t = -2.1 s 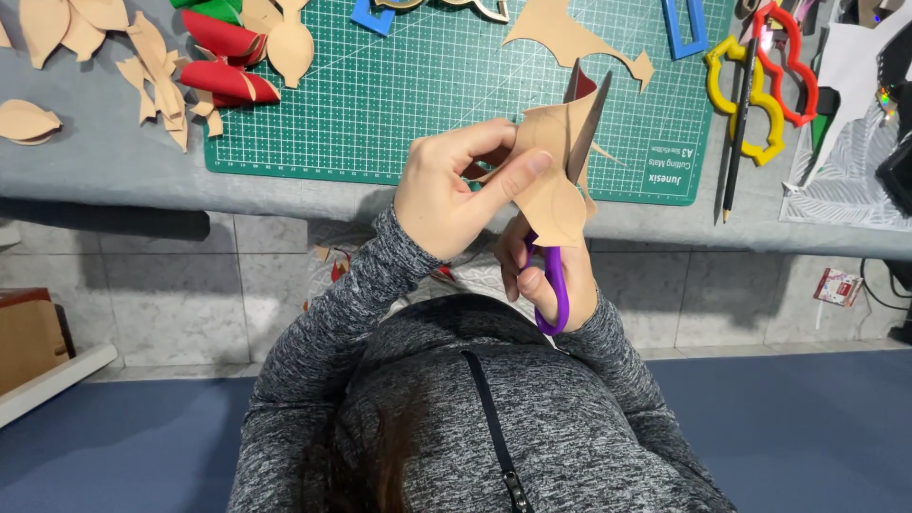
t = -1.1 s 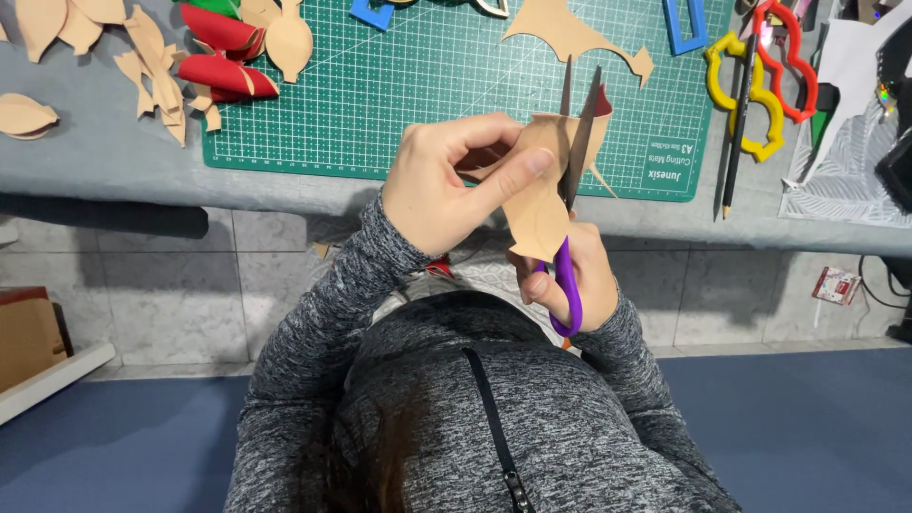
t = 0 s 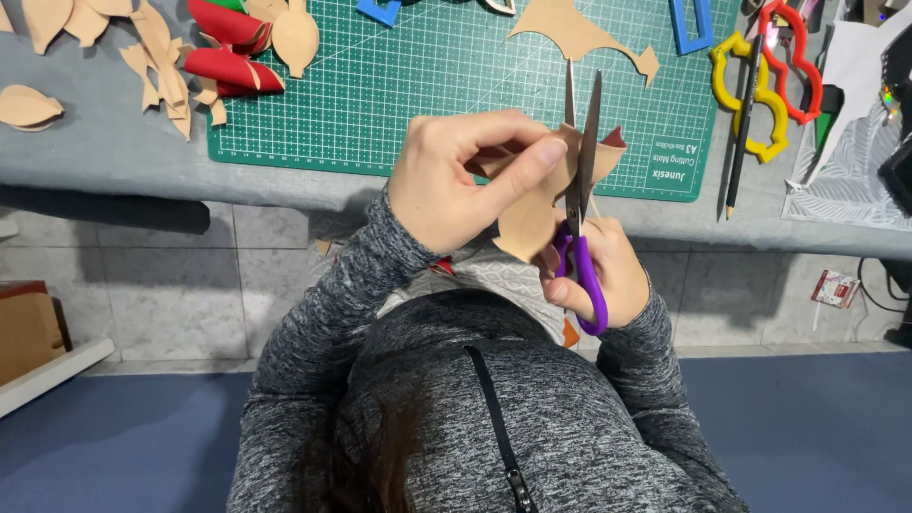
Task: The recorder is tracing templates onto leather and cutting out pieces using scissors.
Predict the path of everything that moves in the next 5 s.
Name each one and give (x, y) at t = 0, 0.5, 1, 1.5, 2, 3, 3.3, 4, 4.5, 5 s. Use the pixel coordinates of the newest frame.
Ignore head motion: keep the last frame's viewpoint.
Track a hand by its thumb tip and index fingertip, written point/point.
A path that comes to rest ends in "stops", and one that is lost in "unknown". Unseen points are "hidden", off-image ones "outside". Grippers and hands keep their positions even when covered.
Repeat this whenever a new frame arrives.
purple-handled scissors: (577, 214) (577, 213) (580, 214) (582, 211) (573, 207) (585, 200) (586, 196) (642, 130) (643, 112) (684, 107)
tan leather bow piece: (534, 202) (527, 214) (520, 217) (522, 217) (537, 214) (508, 195) (500, 191) (490, 144) (508, 164) (564, 75)
left hand: (554, 154)/(555, 145) (551, 161)/(552, 158) (549, 159)/(548, 158) (556, 165)/(554, 164) (563, 165)/(561, 167) (544, 158)/(540, 143) (545, 163)/(531, 148) (527, 121)/(509, 102) (536, 174)/(534, 99) (545, 130)/(535, 72)
right hand: (543, 292)/(558, 269) (544, 293)/(560, 264) (548, 297)/(569, 266) (547, 291)/(569, 263) (530, 275)/(530, 253) (553, 280)/(574, 242) (568, 281)/(586, 237) (585, 165)/(626, 172) (557, 151)/(608, 157) (577, 141)/(627, 145)

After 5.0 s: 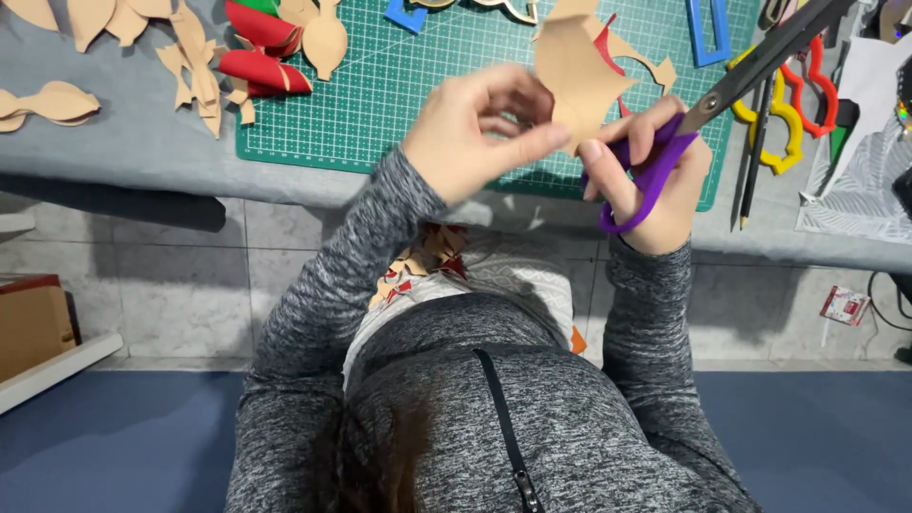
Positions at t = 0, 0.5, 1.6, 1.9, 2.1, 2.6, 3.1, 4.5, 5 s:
purple-handled scissors: (698, 114) (601, 197) (560, 206) (563, 209) (564, 209) (568, 210) (571, 214) (577, 214) (581, 208)
tan leather bow piece: (579, 78) (557, 60) (577, 72) (579, 71) (579, 74) (582, 85) (581, 82) (607, 99) (608, 103)
left hand: (558, 132)/(550, 75) (543, 125)/(529, 119) (551, 143)/(542, 131) (554, 145)/(544, 133) (557, 146)/(547, 136) (568, 158)/(558, 151) (569, 156)/(556, 149) (571, 149)/(572, 143) (570, 156)/(572, 152)
right hand: (589, 145)/(639, 150) (558, 238)/(567, 230) (519, 270)/(538, 249) (521, 271)/(541, 250) (520, 271)/(540, 250) (532, 273)/(534, 248) (538, 274)/(542, 257) (540, 279)/(549, 259) (549, 274)/(550, 253)

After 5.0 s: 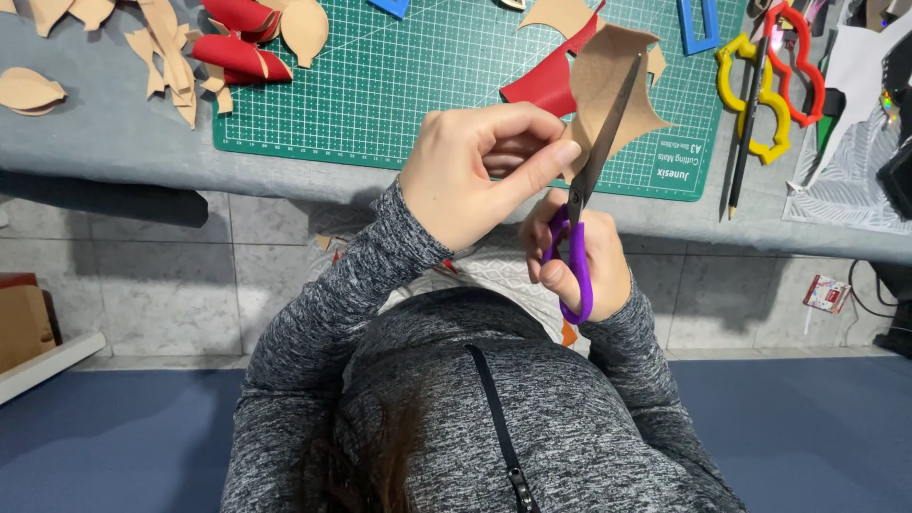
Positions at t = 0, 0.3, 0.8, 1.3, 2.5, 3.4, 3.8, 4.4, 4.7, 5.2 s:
tan leather bow piece: (604, 97) (604, 105) (601, 113) (600, 129) (588, 151) stops
left hand: (566, 150)/(568, 147) (566, 152)/(564, 149) (563, 146)/(562, 143) (565, 156)/(562, 152) (567, 152)/(561, 145) (559, 154)/(558, 145) (560, 155)/(551, 148) (564, 137)/(559, 127) stops
right hand: (546, 270)/(546, 250) (543, 276)/(557, 255) (539, 277)/(562, 257) (550, 279)/(573, 256) (556, 280)/(577, 254) (518, 262)/(541, 247) (519, 264)/(543, 252) (534, 276)/(535, 244) (531, 267)/(539, 236) (530, 265)/(527, 177)

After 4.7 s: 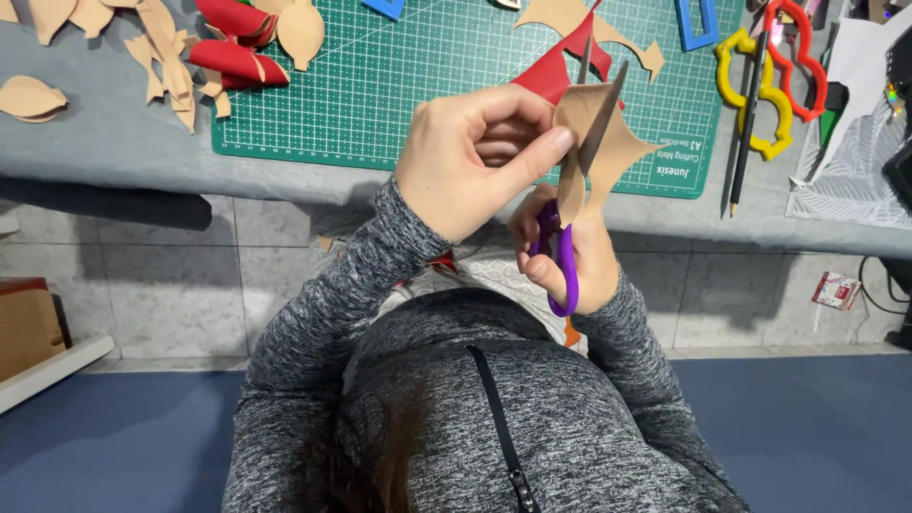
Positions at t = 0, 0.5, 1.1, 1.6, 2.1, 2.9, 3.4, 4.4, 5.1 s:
tan leather bow piece: (579, 148) (578, 147) (579, 153) (569, 159) (561, 173) (540, 178) (535, 184) (531, 187) (542, 178)
left hand: (561, 140)/(557, 131) (562, 141)/(557, 131) (564, 144)/(559, 131) (558, 147)/(550, 137) (560, 145)/(557, 139) (546, 147)/(545, 144) (547, 155)/(542, 152) (550, 166)/(545, 156) (545, 146)/(543, 145)
right hand: (526, 266)/(535, 234) (526, 263)/(523, 176) (530, 262)/(525, 206) (530, 266)/(545, 248) (544, 267)/(543, 240) (540, 274)/(552, 253) (543, 278)/(570, 254) (549, 278)/(577, 253) (519, 256)/(528, 240)

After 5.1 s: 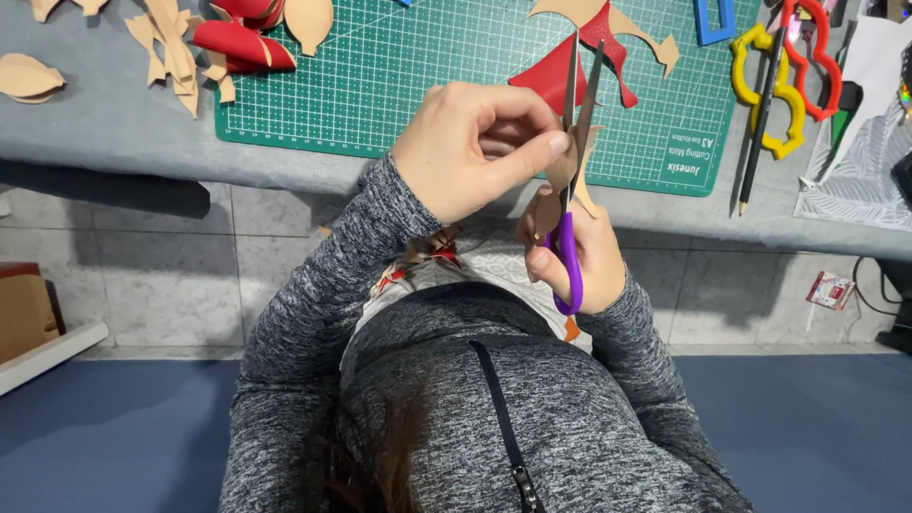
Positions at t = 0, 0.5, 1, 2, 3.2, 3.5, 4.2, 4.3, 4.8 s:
purple-handled scissors: (569, 191) (561, 188) (553, 200) (587, 175) (737, 185) (752, 193) (711, 137) stops
tan leather bow piece: (557, 174) (553, 168) (508, 164) (483, 157) (36, 87) stops
small tan leather scrap: hidden hidden hidden (520, 105) (520, 105) (520, 105) (516, 112) (493, 110) (493, 121)
left hand: (557, 141)/(554, 140) (553, 137)/(547, 135) (525, 118)/(517, 120) (519, 125)/(499, 117) (142, 26)/(116, 4) (279, 90)/(261, 62) (486, 169)/(508, 146) (482, 160)/(490, 142) (499, 174)/(494, 156)
right hand: (527, 253)/(535, 237) (522, 246)/(544, 236) (529, 272)/(549, 250) (563, 234)/(592, 226) (686, 203)/(678, 219) (703, 223)/(762, 178) (827, 171)/(834, 169) (865, 164)/(870, 169) (739, 52)/(772, 30)

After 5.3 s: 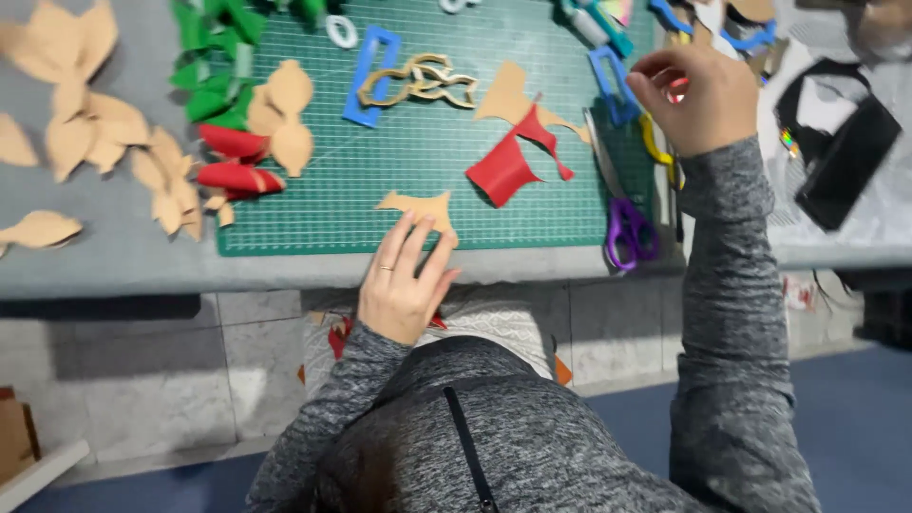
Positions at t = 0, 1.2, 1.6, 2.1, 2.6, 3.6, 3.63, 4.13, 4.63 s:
blue rectangular template: (372, 76) hidden (428, 205) (427, 198) (423, 199) (428, 202) stops
left hand: (449, 268)/(447, 232) (460, 273)/(454, 228) (466, 277)/(458, 234) (452, 267)/(444, 234) (412, 214)/(407, 171) (414, 218)/(408, 180) stops

